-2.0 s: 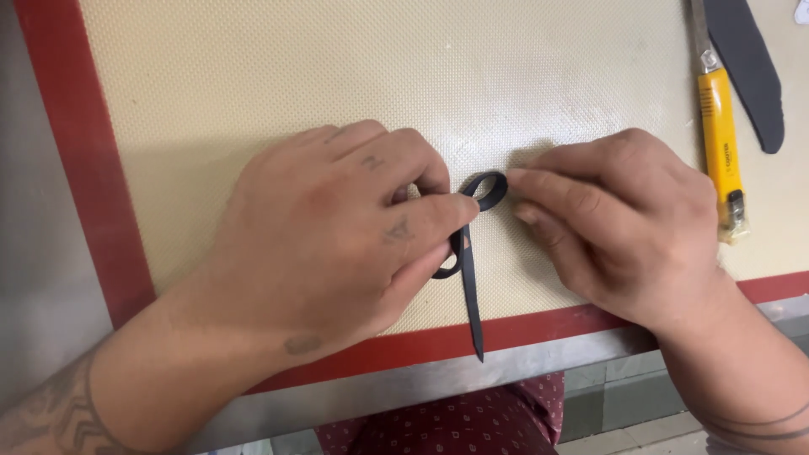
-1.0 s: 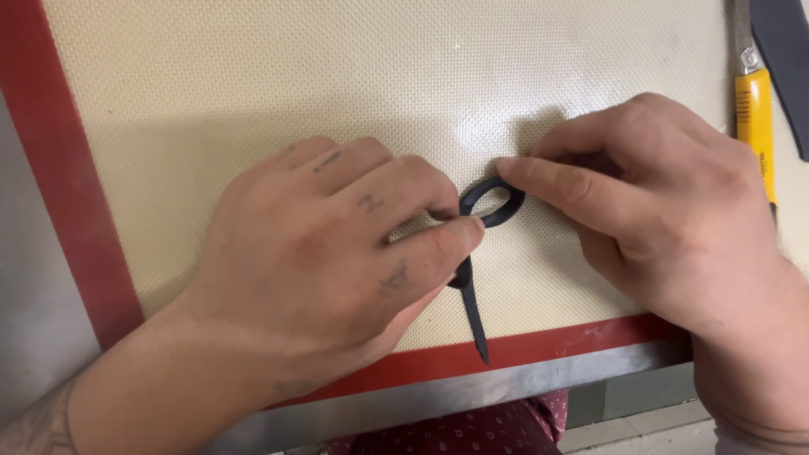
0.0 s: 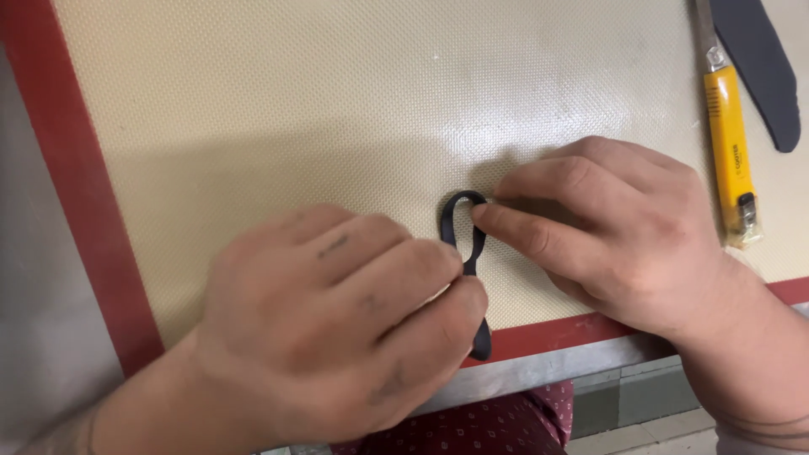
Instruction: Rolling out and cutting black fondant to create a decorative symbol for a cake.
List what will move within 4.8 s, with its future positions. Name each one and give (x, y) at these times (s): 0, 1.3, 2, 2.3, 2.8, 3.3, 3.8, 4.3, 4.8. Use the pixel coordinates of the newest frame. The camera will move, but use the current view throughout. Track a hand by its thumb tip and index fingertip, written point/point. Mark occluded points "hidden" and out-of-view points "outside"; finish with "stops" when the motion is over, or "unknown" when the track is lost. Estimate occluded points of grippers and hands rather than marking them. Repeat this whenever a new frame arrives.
thin black fondant strip: (470, 259) (465, 218) (476, 251) (490, 234) (491, 232) (488, 228) (497, 232) (480, 240) (478, 237)
left hand: (455, 309)/(467, 287) (429, 287)/(455, 186) (435, 291)/(454, 185) (439, 289)/(455, 179) (437, 290)/(456, 181) (434, 287)/(455, 181) (432, 282)/(455, 183) (443, 295)/(471, 193) (452, 306)/(474, 191)
right hand: (507, 226)/(478, 208) (543, 264)/(569, 260) (510, 354)/(527, 343) (553, 307)/(567, 276) (525, 300)/(538, 284) (558, 298)/(570, 290) (545, 322)/(535, 305) (461, 345)/(495, 264) (502, 298)/(498, 238)

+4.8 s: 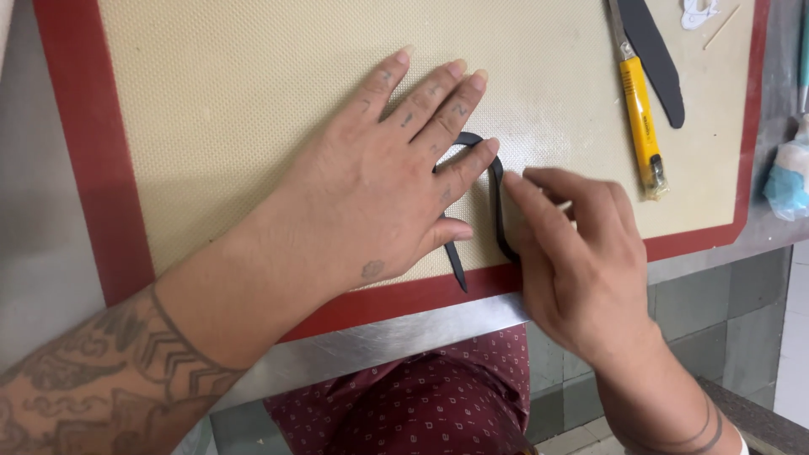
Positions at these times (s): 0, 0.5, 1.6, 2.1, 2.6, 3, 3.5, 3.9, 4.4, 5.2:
thin black fondant strip: (496, 174) (513, 173) (514, 114) (521, 108) (522, 143) (501, 152) (501, 135) (484, 155) (486, 159) (502, 156)
left hand: (469, 235)/(493, 139) (479, 235)/(488, 122) (485, 227)/(476, 140) (519, 220)/(528, 171) (508, 219)/(523, 195) (480, 188)/(489, 173) (462, 168)/(463, 157) (431, 187)/(432, 185) stops
right hand: (513, 228)/(513, 175) (571, 255)/(527, 209) (531, 226)/(543, 191) (534, 241)/(536, 223) (542, 236)/(541, 213) (539, 154)/(553, 117) (539, 141)/(533, 120) (551, 148)/(527, 110) (549, 148)/(521, 115) (543, 163)/(542, 133)

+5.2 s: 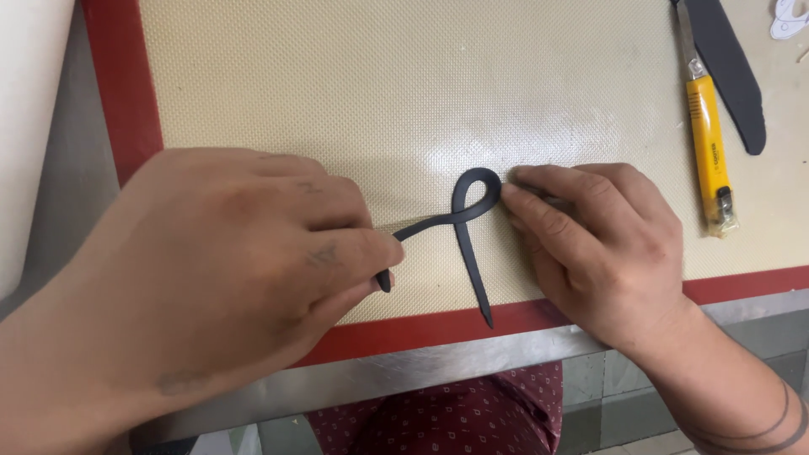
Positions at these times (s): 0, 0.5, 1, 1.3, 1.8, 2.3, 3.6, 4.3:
thin black fondant strip: (460, 219) (456, 218) (456, 217) (463, 215) (466, 223) (465, 222) (457, 221) (431, 238)
left hand: (373, 275)/(369, 268) (373, 291)/(380, 276) (386, 292)/(365, 278) (382, 269)/(353, 249) (376, 264)/(352, 241) (375, 262)/(355, 241) (398, 292)/(363, 277) (405, 250)/(361, 231)
right hand: (521, 210)/(512, 183) (510, 237)/(512, 212) (479, 259)/(488, 218) (502, 232)/(488, 194) (541, 204)/(500, 166) (537, 209)/(498, 169) (413, 315)/(444, 280) (374, 318)/(388, 284)

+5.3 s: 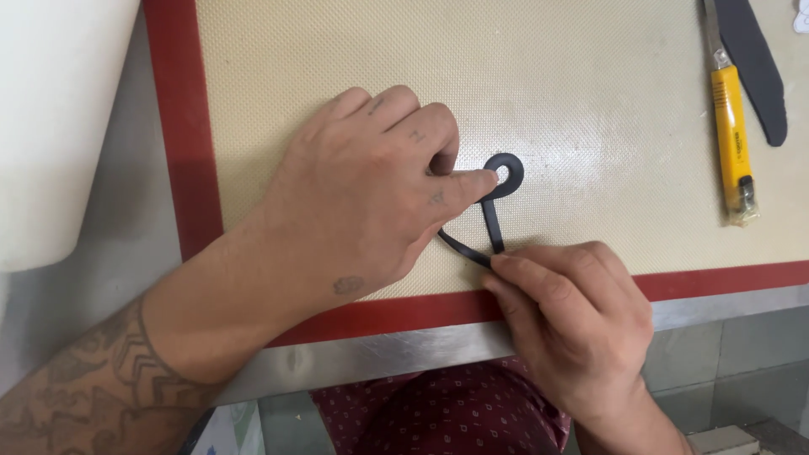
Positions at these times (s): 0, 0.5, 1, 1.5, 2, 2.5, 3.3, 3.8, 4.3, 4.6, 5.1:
thin black fondant strip: (489, 212) (489, 212) (492, 212) (492, 215) (488, 217) (489, 218) (469, 224) (461, 211) (466, 199) (473, 187) (479, 177)
left hand: (457, 198)/(487, 183) (467, 217)/(485, 162) (458, 239)/(484, 170) (455, 231)/(483, 175) (461, 239)/(483, 171) (461, 220)/(474, 124) (464, 197)/(472, 175) (461, 198)/(467, 134) (435, 231)/(463, 168) (432, 224)/(466, 161) (425, 236)/(432, 170)
right hand: (485, 276)/(503, 261) (502, 260)/(508, 238) (508, 253)/(514, 229) (520, 251)/(527, 230) (505, 255)/(512, 223) (509, 255)/(519, 228) (523, 213)/(526, 193) (508, 187)/(504, 152) (489, 218)/(488, 185) (476, 242)/(462, 211) (494, 230)/(499, 188)

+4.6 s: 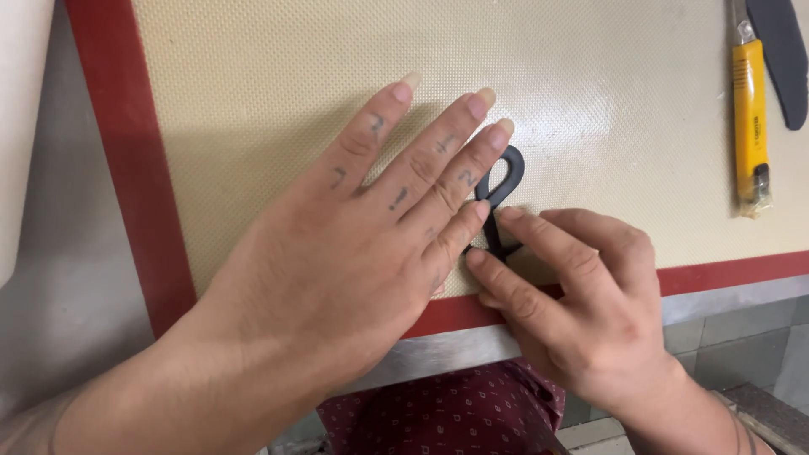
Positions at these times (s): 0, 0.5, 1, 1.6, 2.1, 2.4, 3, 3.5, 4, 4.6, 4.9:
left hand: (448, 271)/(485, 197) (440, 282)/(445, 204) (458, 298)/(481, 209) (459, 301)/(491, 228) (464, 280)/(483, 203) (462, 297)/(491, 209) (459, 279)/(481, 213) (460, 293)/(491, 215) (463, 303)/(488, 209) (468, 314)/(489, 211) (470, 314)/(488, 213)
right hand: (488, 279)/(478, 250) (509, 268)/(520, 226) (523, 250)/(526, 217) (536, 181)/(532, 131) (534, 204)/(521, 165) (529, 260)/(557, 224) (533, 207)/(525, 172) (515, 254)/(524, 201) (507, 277)/(525, 223) (529, 249)/(546, 222) (529, 242)/(544, 225)

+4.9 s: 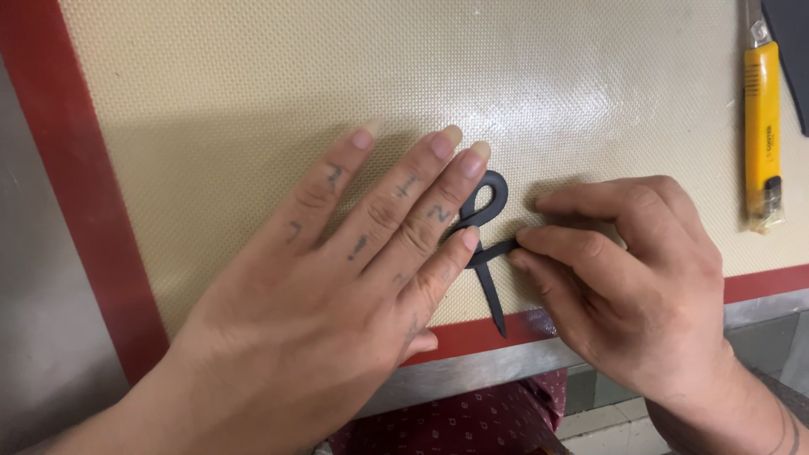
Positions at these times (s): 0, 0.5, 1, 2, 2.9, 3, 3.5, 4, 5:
thin black fondant strip: (480, 250) (485, 245) (485, 249) (483, 251) (485, 254) (485, 254) (490, 256) (489, 262) (491, 290)
left hand: (449, 342)/(468, 229) (451, 357)/(461, 227) (450, 362)/(468, 211) (456, 391)/(485, 249) unknown
right hand: (515, 253)/(530, 238) (517, 251)/(536, 228) (519, 248)/(539, 224) (520, 246)/(535, 228) (538, 295)/(529, 272) (546, 281)/(539, 262) (536, 284)/(514, 265) (560, 269)/(555, 256) (551, 258)/(562, 233)

